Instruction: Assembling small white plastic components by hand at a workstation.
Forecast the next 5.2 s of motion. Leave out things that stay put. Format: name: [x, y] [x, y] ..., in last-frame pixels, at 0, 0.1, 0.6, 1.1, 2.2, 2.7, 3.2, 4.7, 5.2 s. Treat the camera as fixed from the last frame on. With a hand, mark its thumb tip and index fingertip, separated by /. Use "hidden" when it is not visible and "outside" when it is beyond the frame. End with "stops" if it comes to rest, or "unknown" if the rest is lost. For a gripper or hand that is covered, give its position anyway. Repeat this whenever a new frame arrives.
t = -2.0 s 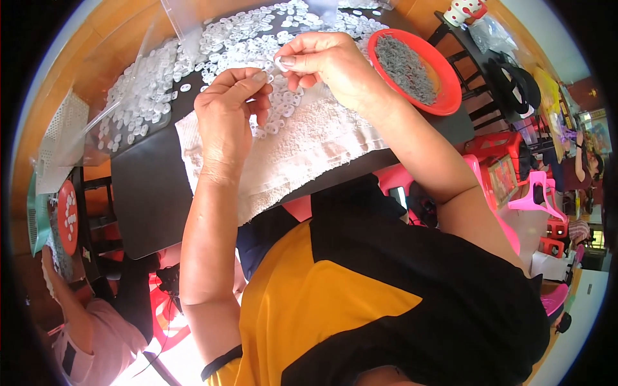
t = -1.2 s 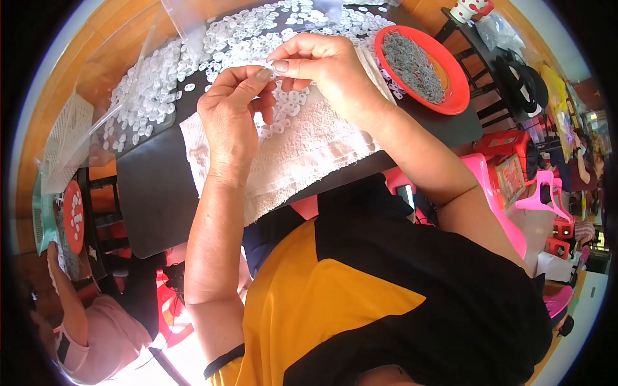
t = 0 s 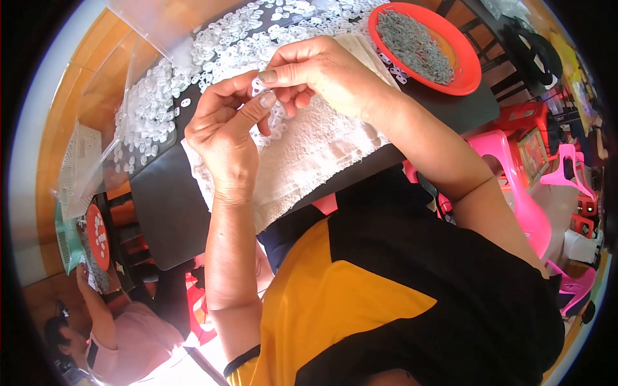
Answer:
white plastic piece with holes: [258, 87] [260, 85] [268, 92] [265, 103] [260, 104] [251, 93] hidden hidden hidden
white oval plastic cap: [258, 84] [261, 82] [266, 89] [264, 102] [259, 104] [250, 93] hidden hidden hidden
small metal pin: hidden hidden hidden hidden hidden hidden hidden [288, 71] [274, 74]
left hand: [268, 94]/[255, 75] [271, 92]/[255, 73] [283, 100]/[262, 81] [283, 107]/[264, 98] [279, 108]/[259, 98] [267, 98]/[241, 85] [114, 96]/[104, 90] [275, 76]/[287, 76] [265, 74]/[279, 80]
right hand: [264, 73]/[267, 89] [266, 72]/[269, 88] [265, 78]/[272, 95] [266, 94]/[280, 111] [269, 95]/[276, 112] [264, 74]/[265, 95] outside/[327, 10] [293, 77]/[289, 69] [283, 75]/[283, 72]

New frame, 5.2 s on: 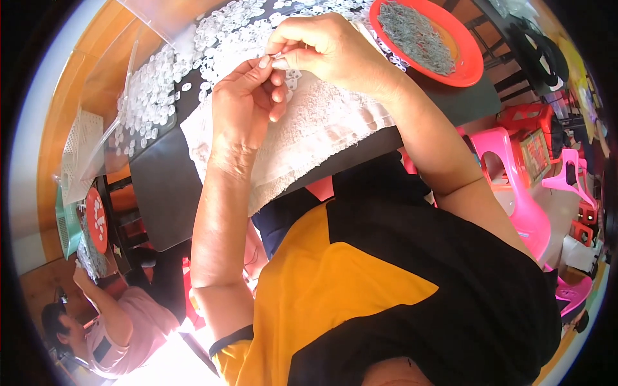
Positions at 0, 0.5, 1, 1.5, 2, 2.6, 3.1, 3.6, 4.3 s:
white plastic piece with holes: hidden hidden hidden [260, 84] [266, 78] [238, 74] [239, 76] [237, 76] [233, 78]
small metal pin: [271, 59] [261, 65] [260, 78] [255, 78] [261, 74] [238, 71] [239, 74] [237, 74] hidden
left hand: [263, 59]/[277, 64] [227, 132]/[225, 133] [255, 124]/[254, 116] [255, 83]/[257, 81] [258, 75]/[260, 75] [231, 76]/[235, 77] [232, 79]/[236, 80] [231, 79]/[235, 80] [227, 79]/[230, 82]
right hand: [280, 59]/[280, 56] [265, 61]/[272, 52] [268, 75]/[266, 70] [259, 77]/[261, 73] [262, 68]/[261, 67] [245, 65]/[248, 67] [246, 69]/[248, 65] [247, 70]/[248, 66] [246, 61]/[245, 56]

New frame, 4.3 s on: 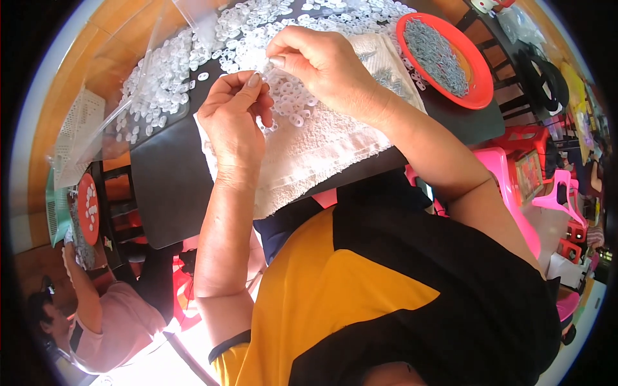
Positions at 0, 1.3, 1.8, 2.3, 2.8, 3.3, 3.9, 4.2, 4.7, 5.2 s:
white oval plastic cap: hidden hidden hidden hidden hidden hidden hidden hidden [278, 57] [264, 55]
right hand: [278, 58]/[277, 53] [278, 68]/[279, 68] [301, 116]/[302, 112] [299, 130]/[295, 122] [295, 92]/[290, 87] [273, 62]/[279, 59] [275, 65]/[278, 67] [304, 129]/[305, 126] [279, 61]/[278, 61] [268, 54]/[263, 54]

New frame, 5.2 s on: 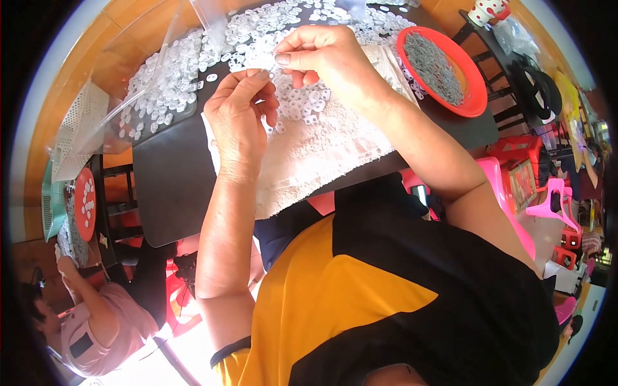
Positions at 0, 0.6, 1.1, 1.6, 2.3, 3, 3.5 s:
white plastic piece with holes: [270, 71] [270, 71] [277, 75] [278, 75] [279, 89] hidden hidden
white oval plastic cap: [277, 59] [272, 68] [277, 70] [277, 72] [278, 88] hidden hidden
right hand: [281, 58]/[275, 58] [277, 65]/[270, 65] [285, 60]/[282, 72] [283, 62]/[290, 81] [281, 79]/[293, 99] [319, 15]/[312, 41] [260, 130]/[273, 124]

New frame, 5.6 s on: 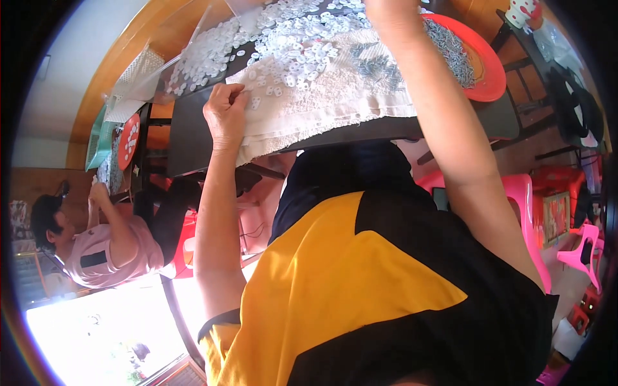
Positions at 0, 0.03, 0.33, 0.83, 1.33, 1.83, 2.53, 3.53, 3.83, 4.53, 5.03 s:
white plastic piece with holes: hidden hidden hidden hidden hidden hidden hidden [280, 63] [282, 54] [288, 43] [287, 34]
small metal pin: hidden hidden hidden hidden hidden [296, 38] [287, 36] [285, 47] [283, 49] [286, 40] [289, 33]
left hand: [246, 93]/[243, 86] [247, 93]/[244, 86] [250, 94]/[248, 87] [311, 72]/[316, 64] [344, 66]/[349, 63] [290, 38]/[301, 46] [272, 71]/[269, 74] [276, 63]/[274, 61] [276, 56]/[276, 50] [281, 45]/[285, 42] [284, 36]/[288, 39]
right hand: outside outside outside outside outside [301, 37]/[295, 33] [294, 36]/[294, 36] [290, 46]/[290, 45] [288, 49]/[289, 47] [292, 40]/[291, 37] [297, 35]/[295, 31]

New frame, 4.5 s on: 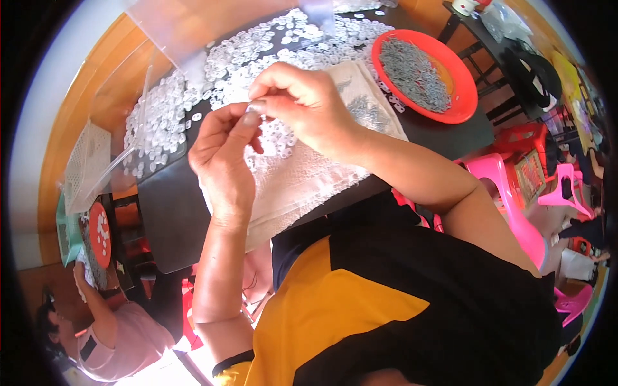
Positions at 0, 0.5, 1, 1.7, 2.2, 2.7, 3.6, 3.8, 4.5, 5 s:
white plastic piece with holes: [255, 109] [251, 97] [250, 107] [251, 108] [249, 107] [248, 108] [248, 108] [250, 107] [248, 110] [181, 170]
left hand: [248, 113]/[250, 108] [249, 101]/[252, 102] [241, 111]/[247, 111] [242, 109]/[248, 110] [241, 110]/[246, 110] [246, 113]/[248, 111] [241, 111]/[246, 111] [244, 111]/[248, 112] [244, 111]/[248, 116] [176, 175]/[184, 171]
right hand: [260, 105]/[258, 102] [263, 97]/[259, 92] [260, 103]/[254, 101] [259, 103]/[261, 99] [257, 103]/[261, 96] [258, 105]/[261, 100] [257, 103]/[257, 99] [257, 102]/[258, 98] [254, 106]/[254, 105] [233, 112]/[234, 110]

